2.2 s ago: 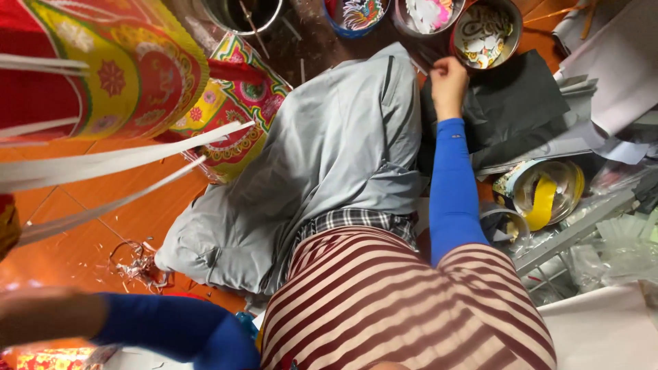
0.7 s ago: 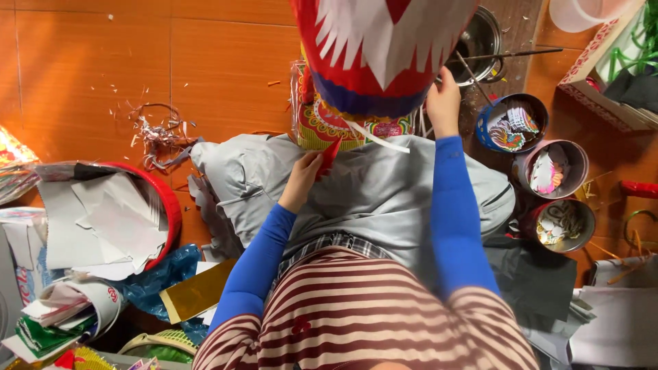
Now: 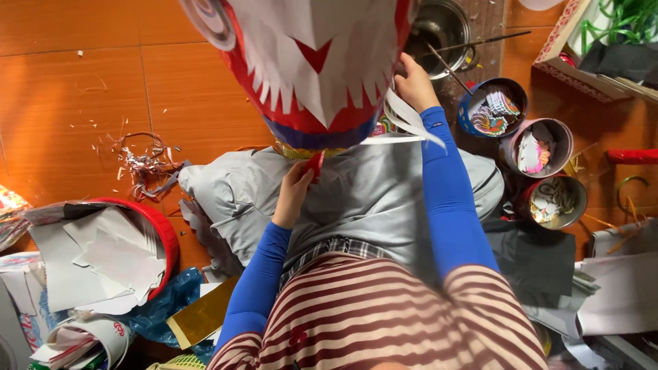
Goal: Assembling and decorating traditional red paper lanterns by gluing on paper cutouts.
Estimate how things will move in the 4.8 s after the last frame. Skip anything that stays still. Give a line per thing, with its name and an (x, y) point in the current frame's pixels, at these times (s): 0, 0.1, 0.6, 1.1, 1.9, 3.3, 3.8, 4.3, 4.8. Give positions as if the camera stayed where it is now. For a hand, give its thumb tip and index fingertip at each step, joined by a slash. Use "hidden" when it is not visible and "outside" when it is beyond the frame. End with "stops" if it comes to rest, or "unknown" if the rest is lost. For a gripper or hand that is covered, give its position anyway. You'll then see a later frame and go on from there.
red pointed paper piece: (315, 164) (317, 162) (334, 166) (338, 196) (331, 196) (343, 179) (341, 178) (344, 179) (351, 163)
shiny gold sheet with gold cutouts: (572, 168) (572, 168) (572, 168) hidden hidden hidden (541, 158) (530, 157) (533, 157)
left hand: (311, 170)/(315, 162) (312, 170)/(315, 161) (321, 169)/(325, 168) (335, 196)/(337, 202) (327, 197)/(330, 204) (336, 180)/(340, 184) (336, 178)/(341, 182) (339, 179)/(343, 185) (346, 166)/(359, 168)
right hand: (396, 74)/(395, 57) (397, 78)/(396, 59) (396, 116)/(393, 97) (356, 202)/(345, 199) (378, 213)/(382, 213) (571, 145)/(568, 147) (518, 168)/(525, 160) (512, 158)/(511, 156) (510, 171)/(525, 149)

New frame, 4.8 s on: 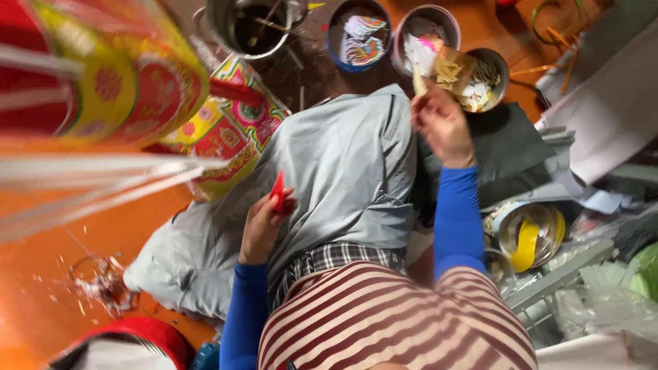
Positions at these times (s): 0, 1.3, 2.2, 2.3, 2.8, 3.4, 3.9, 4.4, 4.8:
red pointed paper piece: (278, 192) (247, 209) (247, 199) (249, 199) (252, 199) (254, 202) (256, 203) (258, 202) (262, 203)
small gold paper cutout: (418, 81) (275, 198) hidden hidden hidden hidden hidden hidden hidden
left hand: (274, 198)/(288, 192) (255, 217)/(263, 205) (256, 208)/(254, 203) (257, 207)/(255, 202) (261, 205)/(259, 203) (264, 207)/(261, 205) stops
right hand: (424, 111)/(425, 83) (268, 205)/(265, 199) (262, 199)/(261, 191) (262, 198)/(262, 196) (264, 197)/(263, 195) (266, 195)/(266, 196) (272, 187)/(273, 191) (276, 191)/(272, 189) (279, 189)/(274, 189)

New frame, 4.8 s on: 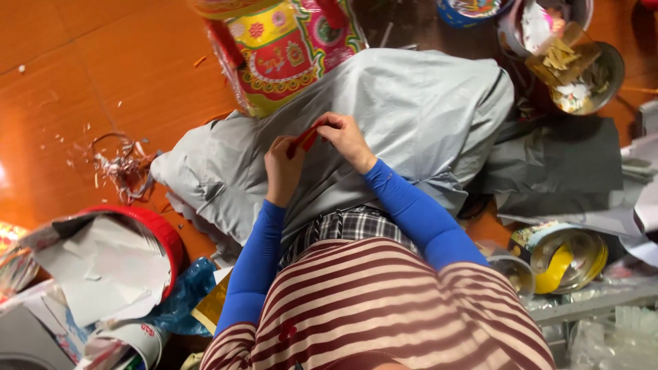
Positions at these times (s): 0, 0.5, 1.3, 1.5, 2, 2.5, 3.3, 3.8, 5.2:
red pointed paper piece: (304, 139) (278, 97) hidden hidden hidden hidden hidden (300, 68) (300, 68)
red pointed paper piece: hidden hidden hidden hidden outside outside (341, 145) (327, 141) (276, 96)
bunch of white paper cutouts: (537, 23) (537, 23) (532, 20) (531, 19) (528, 18) (544, 28) outside stops
left hand: (300, 146)/(298, 140) (287, 108)/(279, 96) (308, 131)/(309, 125) (303, 130)/(305, 126) (305, 132)/(307, 128) (307, 131)/(308, 128) (328, 141)/(332, 125) (328, 144)/(324, 139) (274, 107)/(281, 104)
right hand: (319, 129)/(314, 127) (341, 120)/(335, 105) outside (516, 1)/(513, 2) outside outside (344, 141)/(342, 140) (333, 144)/(315, 125) outside

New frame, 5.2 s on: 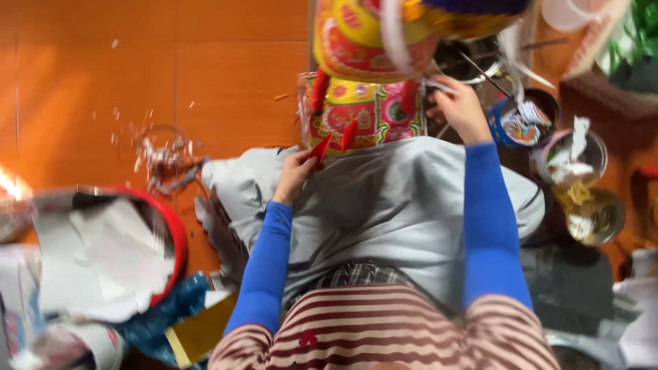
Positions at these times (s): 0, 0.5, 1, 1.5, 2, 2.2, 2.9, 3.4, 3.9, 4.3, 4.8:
red pointed paper piece: (320, 150) (319, 157) (319, 157) (322, 151) (354, 178) (347, 182) (345, 190) (335, 159) (332, 164) (342, 167) (350, 179)
small gold paper cutout: hidden hidden hidden hidden hidden hidden hidden hidden (341, 184) (355, 176) hidden
left hand: (315, 158)/(321, 158) (318, 164)/(325, 161) (319, 165)/(325, 160) (317, 160)/(321, 159) (343, 181)/(347, 178) (340, 183)/(344, 181) (335, 192)/(345, 197) (325, 167)/(338, 162) (324, 168)/(340, 168) (329, 174)/(334, 166) (340, 186)/(345, 174)
right hand: (437, 94)/(432, 81) (422, 57)/(417, 45) (423, 77)/(428, 54) (442, 96)/(440, 77) (368, 190)/(352, 179) (361, 191)/(348, 183) (374, 191)/(373, 186) (353, 177)/(352, 158) (349, 185)/(345, 176) (356, 178)/(358, 172) (353, 182)/(359, 140)

